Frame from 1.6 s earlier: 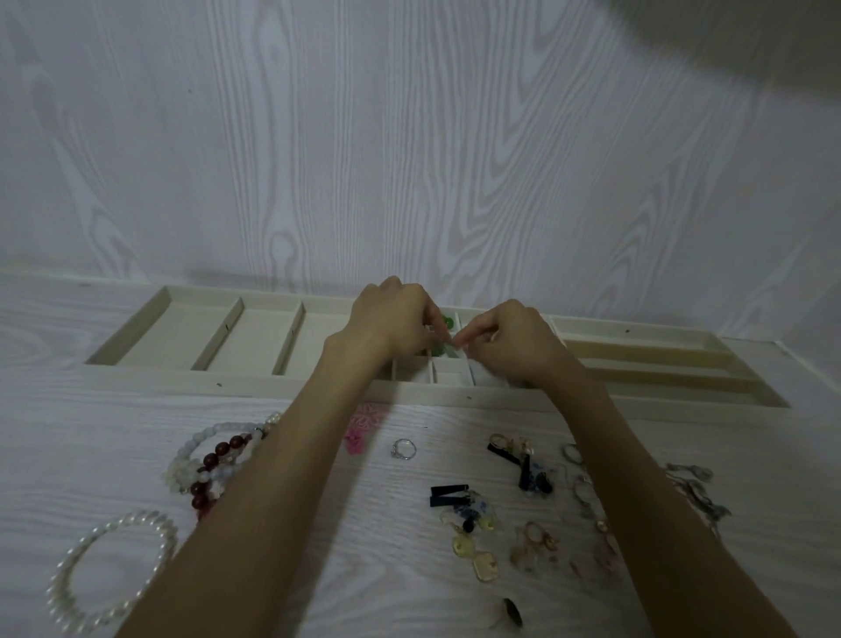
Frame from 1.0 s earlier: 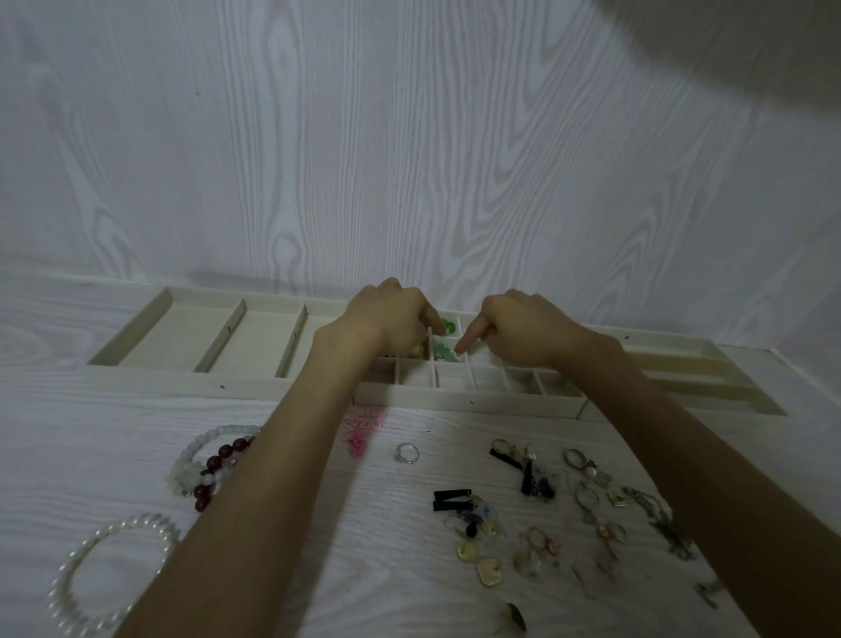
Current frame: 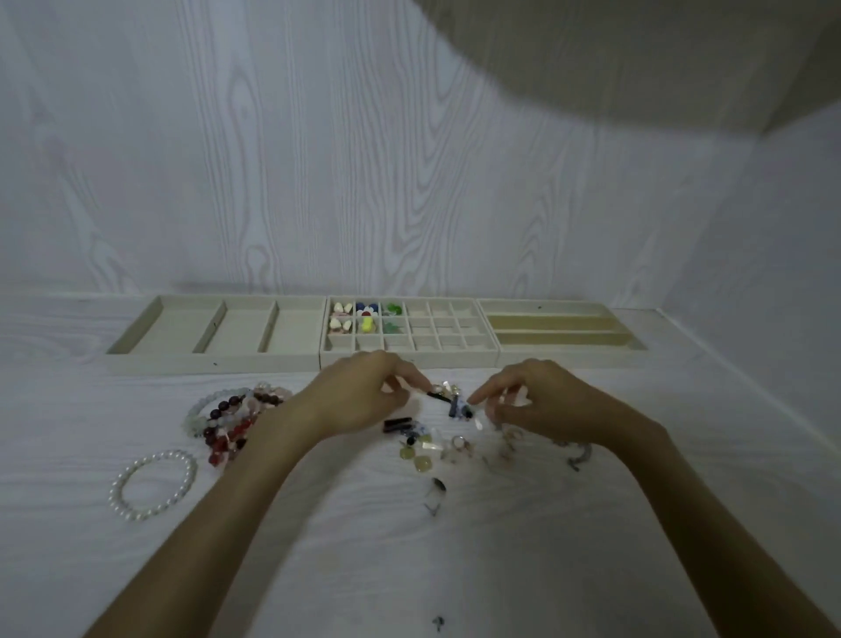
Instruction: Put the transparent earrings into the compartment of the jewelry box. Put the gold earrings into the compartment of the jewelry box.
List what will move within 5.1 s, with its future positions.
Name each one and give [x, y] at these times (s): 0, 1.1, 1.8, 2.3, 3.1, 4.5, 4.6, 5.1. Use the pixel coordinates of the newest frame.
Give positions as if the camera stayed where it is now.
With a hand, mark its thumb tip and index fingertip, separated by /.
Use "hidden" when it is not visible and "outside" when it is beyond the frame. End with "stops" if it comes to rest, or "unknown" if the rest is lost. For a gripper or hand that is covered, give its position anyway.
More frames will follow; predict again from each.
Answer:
small gold earring: hidden hidden [482, 403] [444, 328] [405, 337] [399, 350] [400, 350] hidden
blue flower earring with black tassel: [461, 409] [434, 427] stops
left hand: [407, 389]/[433, 388] [405, 414]/[451, 416] [410, 364]/[440, 358] [437, 337]/[439, 328] [402, 333]/[400, 330] [381, 327]/[400, 340] [381, 326]/[402, 339] [387, 319]/[401, 330]
right hand: [485, 405]/[462, 403] [489, 403]/[463, 399] [474, 401]/[476, 400] [447, 329]/[446, 329] [409, 336]/[413, 335] [429, 331]/[394, 344] [429, 331]/[394, 346] [441, 332]/[425, 346]

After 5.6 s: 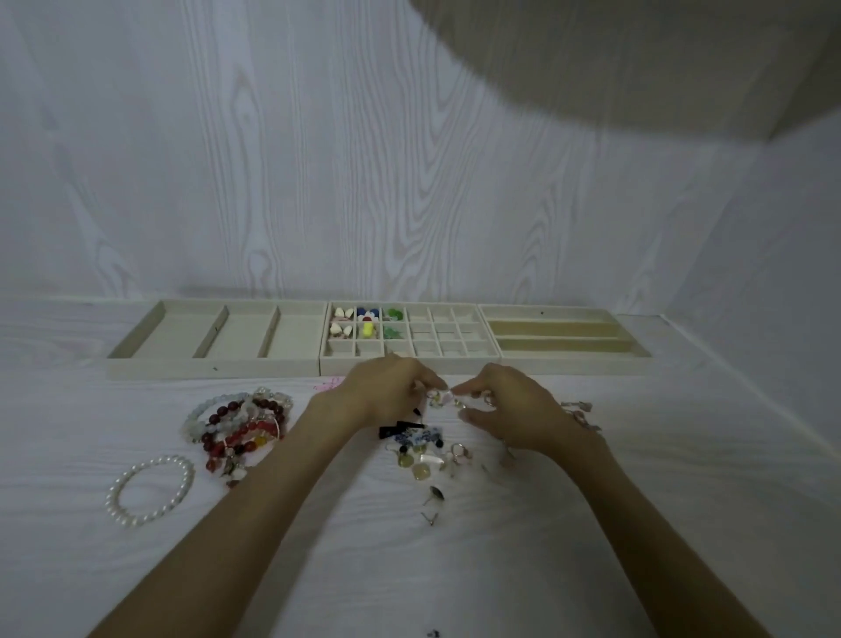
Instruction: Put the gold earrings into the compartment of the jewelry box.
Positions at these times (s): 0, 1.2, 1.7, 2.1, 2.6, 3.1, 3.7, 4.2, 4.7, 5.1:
small gold earring: [439, 400] [402, 328] [402, 312] [417, 296] [428, 276] [420, 296] [416, 295] [426, 282] [436, 331] [427, 316]
gold ring: [432, 395] [397, 338] [396, 319] [415, 305] [416, 303] [416, 301] [408, 294] [414, 283] [426, 395] [440, 410]
left hand: [413, 386]/[449, 384] [391, 331]/[404, 327] [393, 328]/[403, 314] [412, 333]/[424, 312] [417, 311]/[425, 304] [417, 301]/[422, 313] [406, 294]/[414, 302] [410, 283]/[417, 288] [430, 396]/[432, 391] [438, 331]/[440, 316]
right hand: [455, 409]/[446, 388] [404, 324]/[404, 316] [404, 309]/[404, 306] [423, 293]/[419, 293] [430, 260]/[424, 267] [428, 264]/[426, 268] [414, 295]/[424, 278] [427, 279]/[451, 257] [436, 332]/[450, 308] [428, 316]/[448, 301]

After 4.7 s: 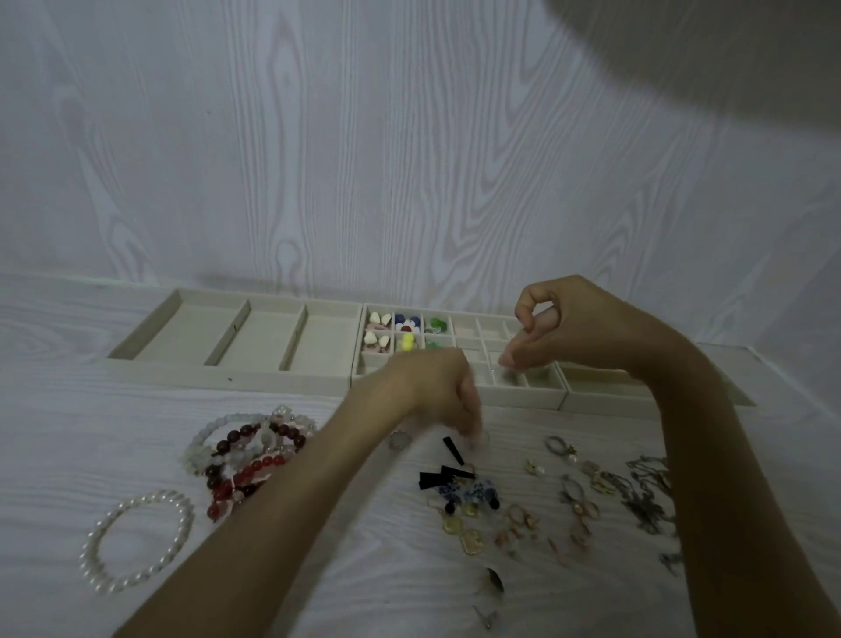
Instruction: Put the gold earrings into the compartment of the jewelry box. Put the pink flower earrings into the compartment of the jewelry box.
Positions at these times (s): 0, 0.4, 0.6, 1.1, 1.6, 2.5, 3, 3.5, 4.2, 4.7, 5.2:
small gold earring: [502, 362] [491, 342] [474, 339] [461, 329] [447, 360] [446, 372] [445, 375] [447, 377] hidden hidden hidden
gold ring: [480, 437] [496, 460] stops
pink flower earring: [353, 428] [353, 428] [353, 428] [353, 428] [353, 428] [353, 428] [353, 428] [353, 428] [353, 428] [362, 371] [359, 367]
pink flower earring: [366, 412] [366, 412] [366, 412] [366, 412] [366, 412] [366, 412] [366, 412] [366, 412] [362, 396] [359, 384] [358, 383]
left hand: [482, 436]/[484, 429] [505, 363]/[504, 341] [481, 353]/[481, 344] [464, 344]/[470, 334] [444, 358]/[442, 348] [416, 337]/[446, 347] [425, 352]/[445, 364] [400, 307]/[424, 315] [318, 389]/[346, 389] [349, 395]/[369, 363] [353, 365]/[365, 363]
right hand: [502, 363]/[523, 335] [494, 343]/[522, 326] [469, 334]/[500, 329] [449, 311]/[461, 335] [445, 359]/[457, 362] [487, 339]/[444, 357] [480, 349]/[435, 367] [476, 333]/[449, 331] [341, 415]/[339, 415] [362, 356]/[364, 380] [358, 354]/[349, 364]

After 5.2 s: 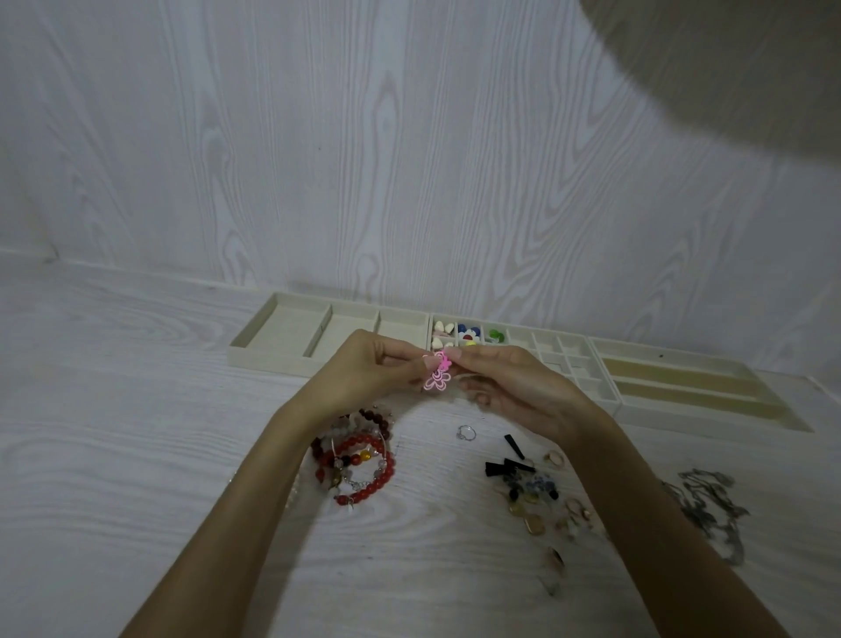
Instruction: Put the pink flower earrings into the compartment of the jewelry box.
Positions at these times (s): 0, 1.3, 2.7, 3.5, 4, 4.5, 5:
pink flower earring: [440, 366] [468, 352] [444, 365] [447, 370] stops
pink flower earring: [435, 380] [430, 442] [430, 442] [430, 442] [429, 439] [452, 390] [443, 354]
left hand: [439, 362]/[447, 362] [465, 375]/[465, 355] [429, 340]/[443, 347] [436, 353]/[447, 368] [411, 424]/[425, 419] [454, 392]/[454, 387] [441, 349]/[442, 345]
right hand: [444, 354]/[430, 363] [479, 335]/[467, 335] [446, 358]/[442, 355] [468, 340]/[438, 353] [439, 437]/[433, 422] [463, 387]/[457, 386] [461, 343]/[460, 339]

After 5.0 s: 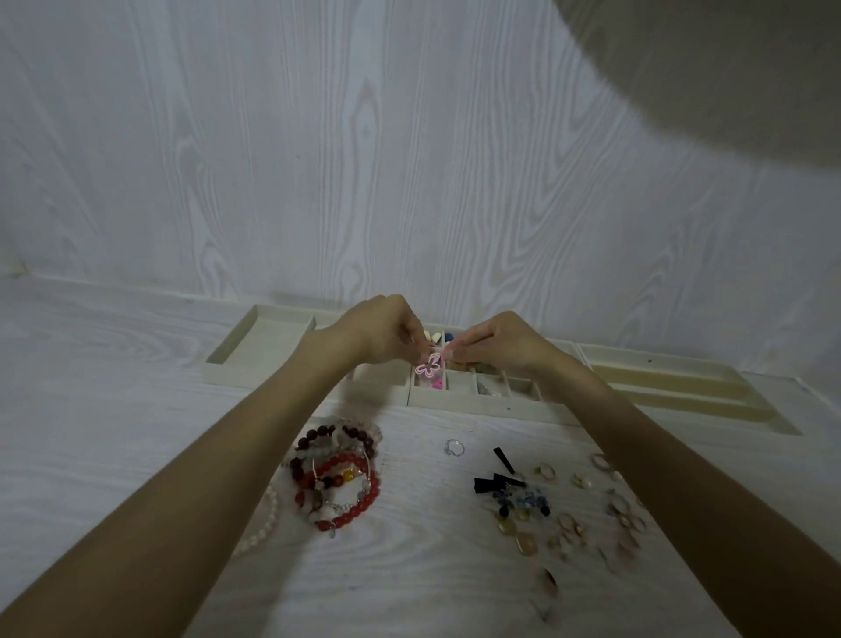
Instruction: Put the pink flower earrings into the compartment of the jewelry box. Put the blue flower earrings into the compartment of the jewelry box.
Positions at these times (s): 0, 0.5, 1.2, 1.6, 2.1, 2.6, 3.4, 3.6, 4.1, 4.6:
pink flower earring: [430, 366] [433, 381] stops
blue flower earring with black tassel: [534, 500] [534, 500] [534, 500] [534, 500] [534, 500] [534, 500] [534, 500] [534, 500] [505, 490] [491, 495]
blue flower earring with black tassel: [509, 497] [509, 497] [509, 497] [509, 497] [509, 497] [509, 497] [493, 490] [490, 488] [480, 483] [458, 491]
left hand: [427, 360]/[428, 356] [427, 375]/[410, 359] [403, 360]/[419, 359] [414, 366]/[438, 369] [418, 372]/[434, 376] [419, 373]/[444, 379] [497, 507]/[528, 493] [507, 499]/[526, 489] [483, 494]/[477, 476] [481, 459]/[461, 456]
right hand: [447, 354]/[446, 349] [443, 368]/[436, 376] [432, 363]/[425, 360] [472, 364]/[431, 362] [471, 363]/[427, 363] [508, 375]/[474, 376] [645, 514]/[596, 481] [602, 496]/[576, 483] [509, 489]/[519, 503] [504, 499]/[500, 490]

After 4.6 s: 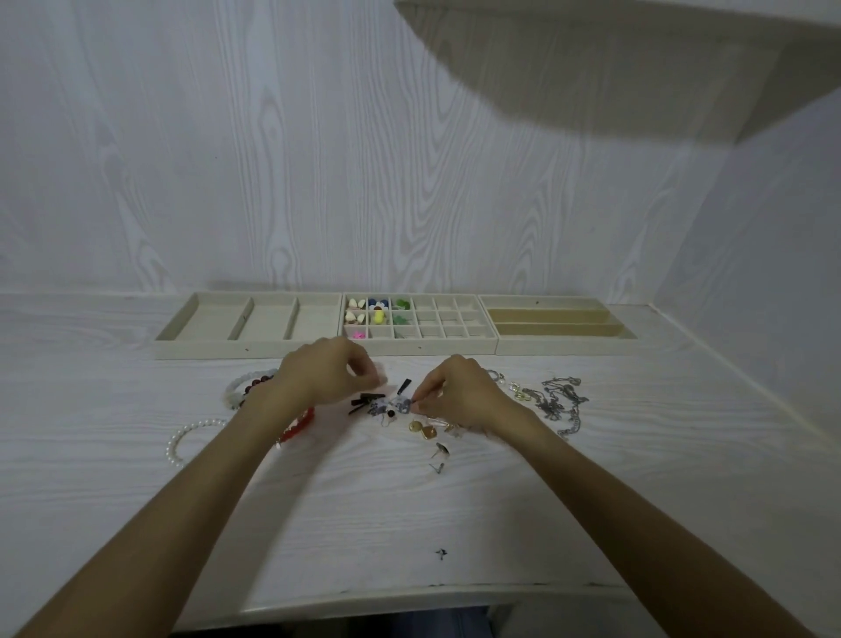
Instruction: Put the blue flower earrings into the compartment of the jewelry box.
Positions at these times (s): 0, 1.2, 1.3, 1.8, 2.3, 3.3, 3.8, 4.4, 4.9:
blue flower earring with black tassel: [402, 405] [397, 282] [391, 289] [382, 300] [380, 312] [383, 336] stops
blue flower earring with black tassel: [378, 406] [378, 406] [378, 406] [378, 406] [378, 406] [378, 406] [378, 406] [381, 415] [377, 333]
left hand: [390, 377]/[377, 380] [394, 287]/[389, 294] [388, 294]/[384, 301] [380, 302]/[373, 310] [379, 316]/[370, 322] [371, 324]/[374, 325] [352, 367]/[368, 363] [380, 412]/[383, 413] [372, 327]/[376, 329]
right hand: [412, 406]/[409, 401] [404, 272]/[396, 272] [400, 281]/[392, 280] [390, 291]/[384, 289] [387, 306]/[380, 302] [414, 321]/[382, 330] [374, 384]/[368, 381] [379, 418]/[380, 410] [377, 336]/[373, 336]

